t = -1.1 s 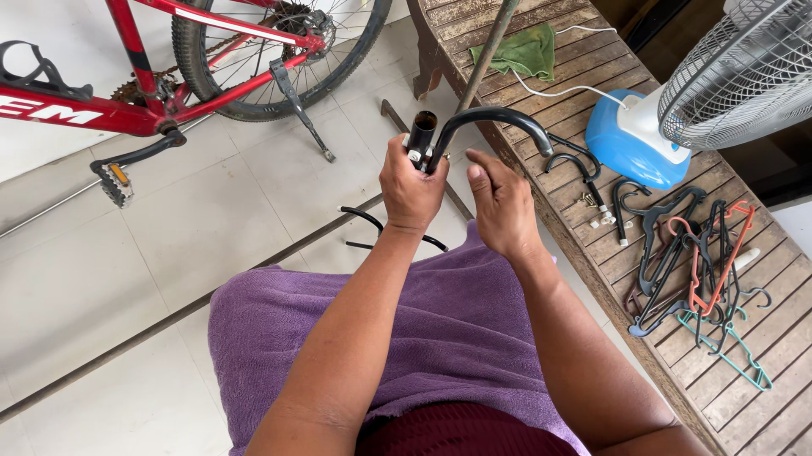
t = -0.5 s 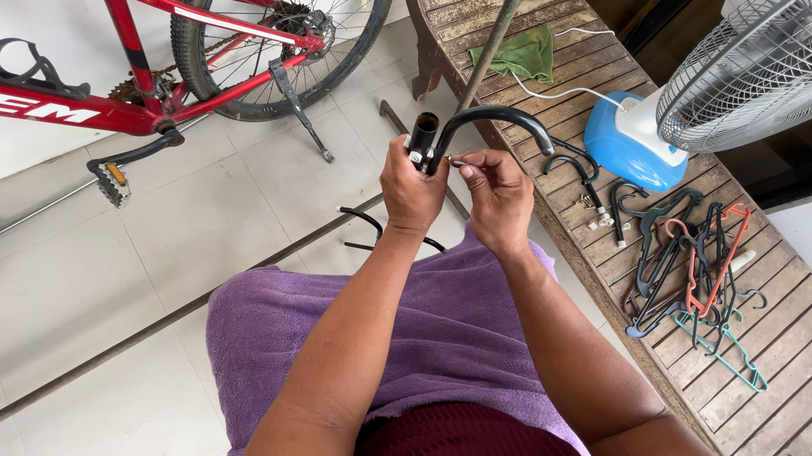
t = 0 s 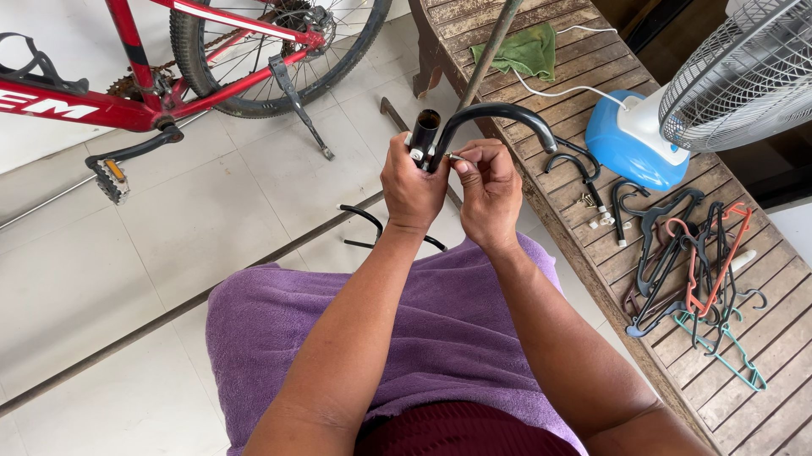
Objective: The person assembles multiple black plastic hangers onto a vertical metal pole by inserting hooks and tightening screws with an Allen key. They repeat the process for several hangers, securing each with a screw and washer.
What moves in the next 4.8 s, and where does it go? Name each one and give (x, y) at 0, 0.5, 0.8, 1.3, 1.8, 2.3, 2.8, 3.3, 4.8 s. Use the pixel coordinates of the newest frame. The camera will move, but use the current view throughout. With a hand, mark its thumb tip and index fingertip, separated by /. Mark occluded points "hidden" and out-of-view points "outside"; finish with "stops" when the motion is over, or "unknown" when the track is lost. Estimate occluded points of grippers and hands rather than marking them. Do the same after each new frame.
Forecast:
silver Allen key: (458, 157) (458, 158) (456, 157) (459, 176) (460, 156) (454, 172) (475, 140) (449, 172) (464, 154)
right hand: (456, 161)/(464, 162) (456, 155)/(469, 160) (454, 157)/(467, 159) (465, 149)/(463, 154) (469, 141)/(469, 152) (450, 198)/(454, 199) (470, 136)/(475, 132) (437, 186)/(451, 194) (466, 138)/(473, 138)

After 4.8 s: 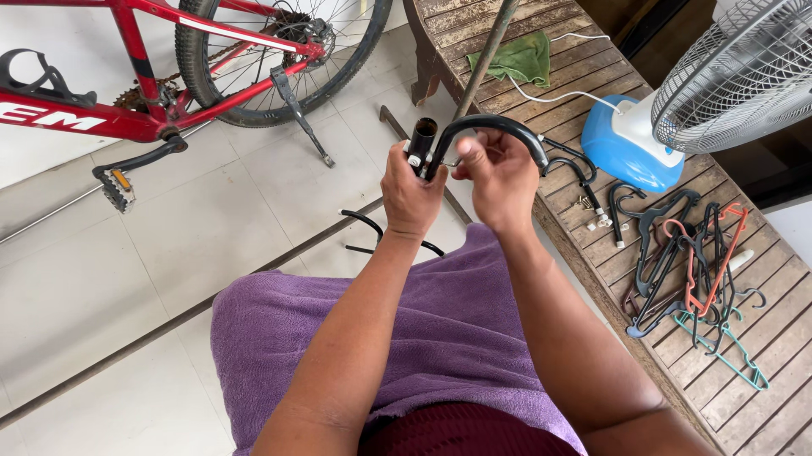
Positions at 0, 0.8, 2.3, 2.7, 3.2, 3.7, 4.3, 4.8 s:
black metal pole with curved hooks: (420, 147) (418, 148) (422, 145) (435, 173) (422, 176) (430, 173) (451, 170) (455, 165)
silver Allen key: (462, 160) hidden (482, 193) (601, 209) (575, 211) (578, 205) (496, 185) (489, 181)
left hand: (445, 164)/(412, 144) (445, 165)/(413, 148) (452, 161)/(420, 143) (466, 190)/(455, 174) (466, 197)/(456, 194) (471, 194)/(458, 191) (474, 195)/(466, 189) (472, 199)/(464, 178)
right hand: (463, 144)/(471, 144) (445, 175)/(469, 131) (495, 165)/(487, 185) (592, 207)/(589, 209) (570, 213)/(570, 206) (571, 203)/(574, 200) (492, 184)/(482, 181) (481, 184)/(470, 180)

